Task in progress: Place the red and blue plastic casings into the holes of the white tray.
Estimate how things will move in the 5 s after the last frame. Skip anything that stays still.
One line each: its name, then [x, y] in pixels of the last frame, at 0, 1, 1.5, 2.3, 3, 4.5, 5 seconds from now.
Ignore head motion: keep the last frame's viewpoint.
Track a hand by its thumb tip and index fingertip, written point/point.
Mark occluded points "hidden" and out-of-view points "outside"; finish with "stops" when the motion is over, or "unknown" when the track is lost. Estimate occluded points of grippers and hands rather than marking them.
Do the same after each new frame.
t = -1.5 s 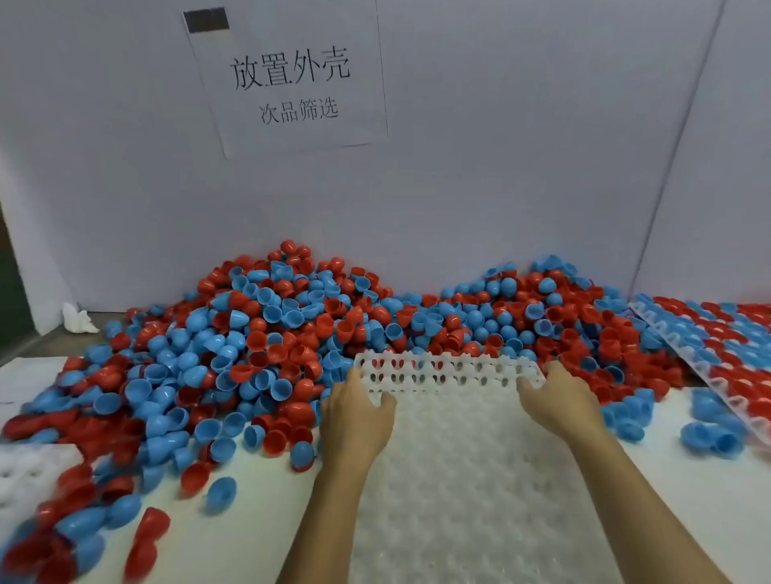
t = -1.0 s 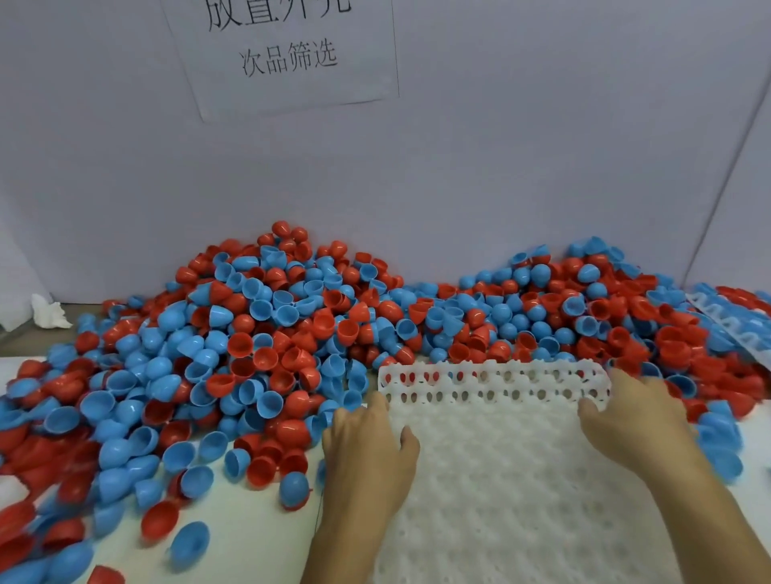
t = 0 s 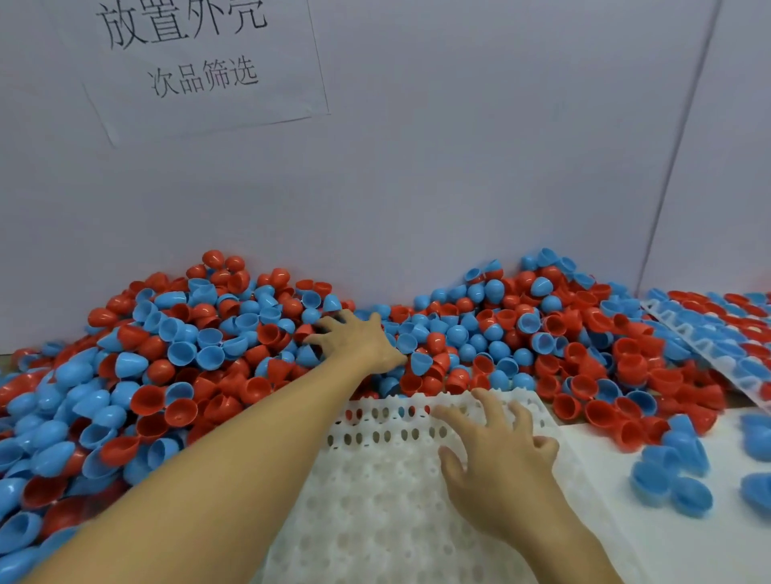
handful of red and blue casings: hidden [360, 307] [355, 305] [338, 311] [297, 455] [302, 429] [335, 437]
red plastic casing: hidden hidden hidden [408, 402] [408, 402] [394, 395] [373, 411]
left hand: [406, 356]/[371, 315] [362, 277]/[352, 272] [356, 282]/[338, 282] [343, 286]/[352, 291] [294, 424]/[304, 404] [306, 401]/[301, 377] [370, 417]/[340, 379]
right hand: [438, 439]/[435, 392] [438, 437]/[435, 390] [438, 438]/[435, 391] [437, 440]/[435, 391] [434, 433]/[432, 393] [383, 407]/[386, 379] [371, 433]/[351, 390]

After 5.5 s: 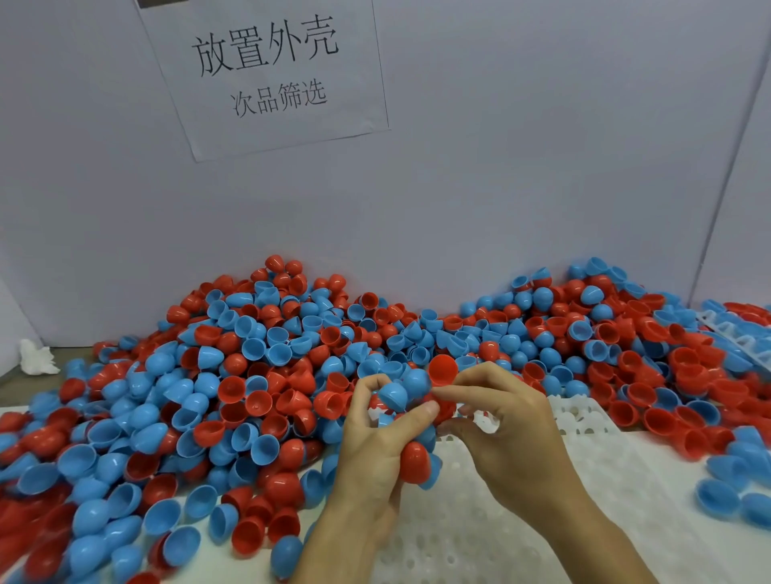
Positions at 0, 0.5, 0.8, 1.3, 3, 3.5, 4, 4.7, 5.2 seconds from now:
handful of red and blue casings: [412, 424] [386, 427] [358, 418] [378, 288] hidden hidden hidden hidden hidden
red plastic casing: [442, 407] [451, 397] [459, 403] [461, 405] [457, 409] [456, 383] [450, 385] [442, 395] [384, 402]
left hand: [451, 410]/[413, 384] [406, 400]/[386, 378] [354, 389]/[342, 374] [393, 291]/[381, 274] unknown
right hand: [440, 427]/[428, 389] [444, 414]/[441, 382] [446, 408]/[449, 394] [446, 411]/[449, 397] [448, 412]/[447, 399] [448, 378]/[445, 365] [444, 380]/[441, 369] [459, 400]/[433, 400] [391, 392]/[380, 407]

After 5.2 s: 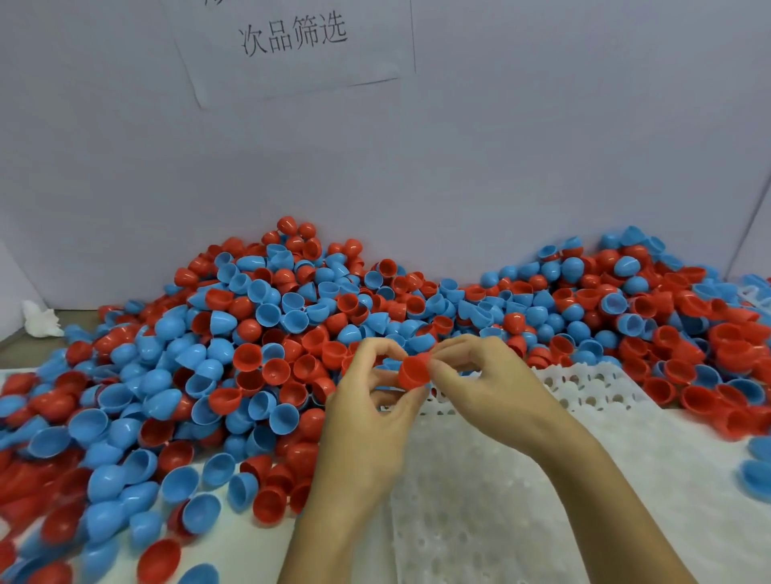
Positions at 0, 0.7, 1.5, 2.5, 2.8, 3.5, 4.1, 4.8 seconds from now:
white perforated plastic tray: [542, 484] [542, 484] [542, 484] [564, 395] [587, 454] [636, 578] [558, 510] [575, 512]
red plastic casing: [413, 372] [409, 400] [463, 386] [565, 180] [634, 266] outside [680, 419] [559, 365]
left hand: [428, 381]/[413, 361] [433, 431]/[413, 413] [414, 414]/[412, 426] [388, 325]/[418, 312] unknown
right hand: [420, 362]/[407, 377] [428, 389]/[439, 403] [475, 375]/[493, 394] [568, 173]/[565, 184] unknown

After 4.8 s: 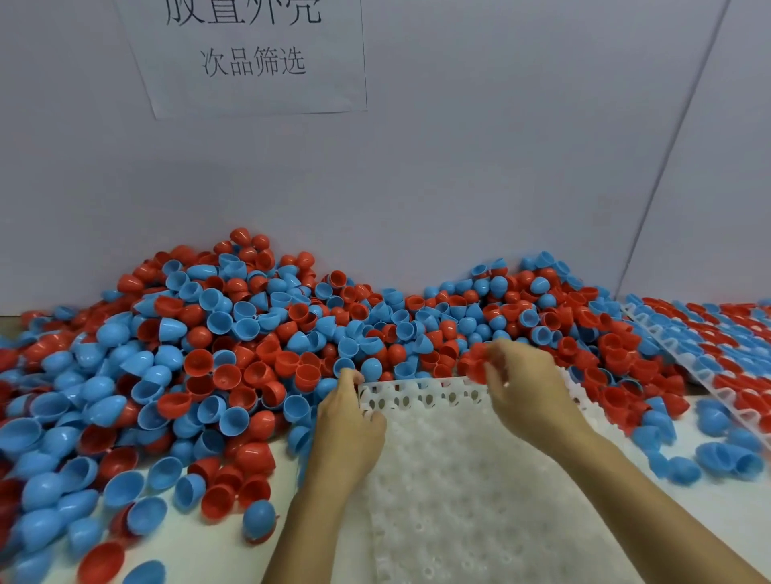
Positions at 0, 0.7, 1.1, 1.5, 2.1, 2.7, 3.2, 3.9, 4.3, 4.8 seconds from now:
white perforated plastic tray: [488, 488] [492, 466] stops
red plastic casing: [478, 366] [375, 402] stops
red plastic casing: hidden hidden hidden hidden hidden [347, 362] [354, 366] [315, 342] outside hidden
blue plastic casing: hidden hidden hidden hidden hidden [379, 374] [371, 382] [404, 360] [399, 357] [397, 362]
left hand: [374, 410]/[364, 377] [380, 423]/[364, 385] [367, 397]/[380, 377] [380, 390]/[376, 373] [377, 389]/[376, 373] [370, 345]/[364, 335] [338, 341]/[368, 349] [311, 326]/[316, 321] [394, 359]/[397, 345] [396, 371]/[392, 353]
right hand: [481, 359]/[474, 367] [375, 390]/[383, 392] [384, 391]/[374, 397] [404, 378]/[380, 354] [393, 373]/[396, 366] [396, 375]/[377, 378] [357, 356]/[369, 365] [397, 357]/[401, 363] [395, 356]/[391, 359] [404, 370]/[395, 357]

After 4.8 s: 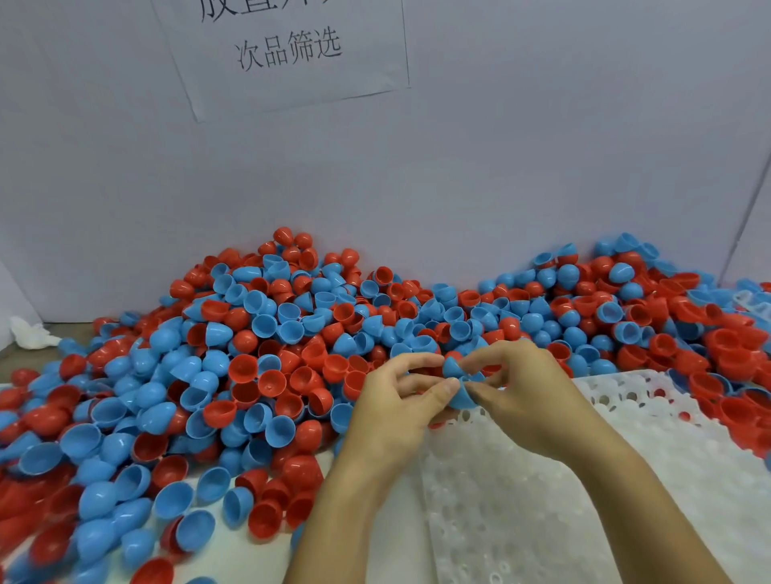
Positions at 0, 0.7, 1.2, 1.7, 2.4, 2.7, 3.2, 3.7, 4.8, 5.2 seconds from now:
blue plastic casing: [454, 367] [454, 387] stops
blue plastic casing: hidden hidden hidden hidden [419, 356] [458, 370] [476, 365] [491, 399] [486, 403] [485, 403]
left hand: [454, 378]/[448, 357] [442, 395]/[442, 377] [432, 390]/[443, 380] [397, 346]/[385, 337] [437, 354]/[421, 358] [473, 388]/[464, 368] [448, 355]/[451, 359] [439, 378]/[436, 358] [348, 365]/[335, 340] [359, 366]/[348, 331]
right hand: [462, 376]/[451, 361] [460, 398]/[450, 377] [466, 391]/[446, 379] [473, 367]/[460, 374] [456, 336]/[450, 331] [457, 358]/[444, 337] [485, 353]/[470, 336] [502, 396]/[483, 386] [504, 399]/[477, 388] [497, 389]/[485, 398]

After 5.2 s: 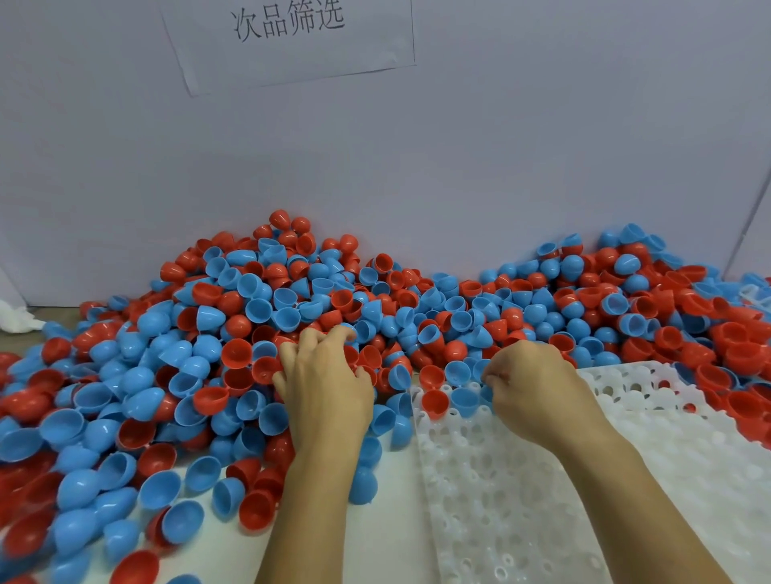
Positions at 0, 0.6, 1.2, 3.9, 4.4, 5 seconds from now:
handful of red and blue casings: hidden hidden [239, 273] hidden hidden [426, 366]
blue plastic casing: hidden hidden hidden [415, 322] [440, 331] [499, 309]
left hand: [357, 354]/[346, 318] [321, 332]/[265, 263] [267, 293]/[241, 272] unknown
right hand: [499, 380]/[487, 389] [502, 377]/[496, 398] [497, 374]/[490, 387] [420, 312]/[404, 298] [444, 337]/[443, 320] [505, 301]/[493, 297]

